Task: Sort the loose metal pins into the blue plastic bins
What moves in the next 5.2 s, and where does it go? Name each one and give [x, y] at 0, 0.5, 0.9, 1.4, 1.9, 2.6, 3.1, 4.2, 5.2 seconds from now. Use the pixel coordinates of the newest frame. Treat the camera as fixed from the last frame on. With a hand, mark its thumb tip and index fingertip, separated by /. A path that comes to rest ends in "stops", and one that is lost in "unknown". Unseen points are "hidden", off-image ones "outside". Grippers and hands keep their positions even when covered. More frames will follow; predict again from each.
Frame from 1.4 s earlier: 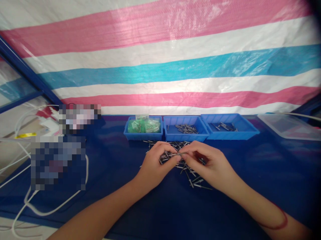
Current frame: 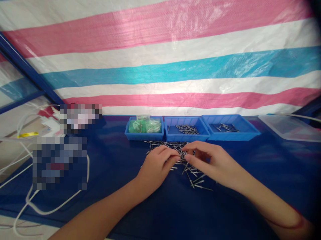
metal pin: [181, 155] [177, 151] [181, 155] [182, 156] [181, 156] [222, 116] hidden hidden hidden
left hand: [180, 159]/[180, 160] [173, 152]/[176, 153] [182, 159]/[183, 157] [184, 160]/[186, 164] [185, 161]/[183, 160] [190, 176]/[190, 165] [220, 195]/[224, 187] [216, 173]/[216, 176] [182, 142]/[183, 142]
right hand: [187, 155]/[183, 153] [183, 156]/[181, 158] [184, 156]/[186, 160] [185, 156]/[185, 157] [186, 157]/[184, 157] [220, 123]/[216, 125] [218, 126]/[213, 127] [208, 131]/[204, 136] [190, 153]/[188, 149]

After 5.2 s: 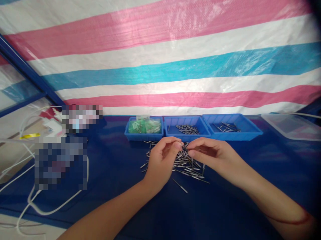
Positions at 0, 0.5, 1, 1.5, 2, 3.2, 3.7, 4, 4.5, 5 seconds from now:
metal pin: [183, 145] [189, 147] [188, 148] [181, 146] hidden hidden hidden hidden hidden hidden
metal pin: hidden hidden hidden hidden [178, 164] [182, 154] [182, 148] [188, 146] hidden hidden
left hand: [180, 143]/[181, 143] [191, 155]/[190, 153] [189, 154]/[188, 151] [184, 149]/[181, 147] [184, 166]/[184, 167] [183, 152]/[181, 151] [181, 149]/[180, 147] [181, 150]/[179, 149] [178, 154]/[180, 153] [180, 163]/[178, 158]
right hand: [188, 154]/[186, 150] [191, 147]/[191, 148] [190, 147]/[190, 147] [188, 150]/[185, 149] [231, 118]/[224, 121] [183, 156]/[182, 166] [182, 153]/[181, 153] [188, 149]/[188, 149] [223, 122]/[223, 116] [193, 146]/[189, 144]

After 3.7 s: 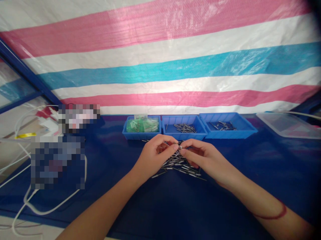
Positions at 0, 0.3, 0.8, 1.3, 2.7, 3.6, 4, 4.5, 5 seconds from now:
metal pin: hidden hidden hidden hidden [179, 148] [185, 144] [192, 135] hidden hidden
left hand: [178, 147]/[177, 145] [178, 148]/[176, 147] [174, 152]/[177, 151] [177, 161]/[175, 157] [178, 148]/[177, 147] [176, 147]/[175, 146] [180, 153]/[183, 153] [193, 188]/[191, 168] [194, 181]/[197, 180]
right hand: [179, 151]/[178, 151] [185, 147]/[185, 147] [219, 120]/[219, 115] [189, 144]/[186, 142] [180, 153]/[177, 158] [185, 147]/[186, 145] [192, 138]/[191, 141] [221, 121]/[220, 112] [200, 135]/[197, 126]

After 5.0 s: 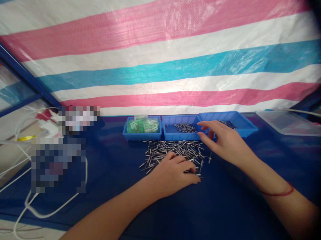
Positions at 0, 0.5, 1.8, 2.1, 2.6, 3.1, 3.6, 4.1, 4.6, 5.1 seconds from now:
metal pin: hidden hidden [183, 150] [179, 147] [210, 116] hidden hidden hidden hidden hidden
left hand: [196, 181]/[198, 180] [193, 173]/[197, 173] [188, 155]/[184, 152] [182, 151]/[178, 149] [188, 162]/[187, 151] [187, 171]/[185, 168] [185, 165]/[184, 164] [179, 149]/[181, 151] [183, 152]/[185, 151] [180, 150]/[178, 145]
right hand: [201, 134]/[197, 126] [198, 140]/[192, 134] [187, 149]/[185, 151] [188, 148]/[184, 149] [210, 124]/[204, 127] [217, 121]/[210, 122] [199, 132]/[197, 138] [184, 149]/[182, 149] stops

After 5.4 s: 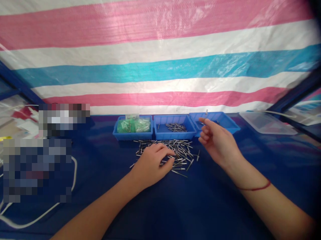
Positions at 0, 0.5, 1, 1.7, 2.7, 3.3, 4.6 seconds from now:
metal pin: hidden hidden hidden hidden hidden [172, 147] [195, 117]
left hand: [174, 161]/[176, 157] [175, 168]/[172, 166] [168, 148]/[168, 150] [171, 150]/[172, 149] [175, 165]/[175, 162] [170, 149]/[170, 149] [173, 155]/[171, 144]
right hand: [203, 121]/[198, 121] [188, 131]/[183, 134] [177, 149]/[173, 145] [174, 148]/[170, 147] [211, 118]/[204, 120] [175, 148]/[174, 147] [195, 125]/[191, 128]

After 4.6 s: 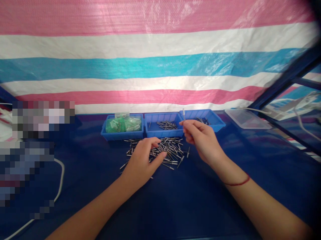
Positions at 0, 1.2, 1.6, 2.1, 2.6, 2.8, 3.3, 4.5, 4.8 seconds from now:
metal pin: hidden hidden hidden hidden hidden hidden [153, 161] [161, 149] [161, 145]
left hand: [163, 154]/[161, 143] [163, 158]/[161, 158] [160, 149]/[162, 147] [160, 147]/[159, 148] [158, 147]/[159, 145] [159, 148]/[160, 147] [156, 163]/[153, 163] [161, 147]/[159, 147] [159, 146]/[158, 146]
right hand: [183, 123]/[180, 126] [170, 142]/[168, 148] [165, 152]/[163, 155] [162, 151]/[163, 156] [165, 146]/[163, 145] [165, 146]/[165, 145] [197, 118]/[198, 112] [161, 152]/[160, 158] [163, 150]/[160, 154]

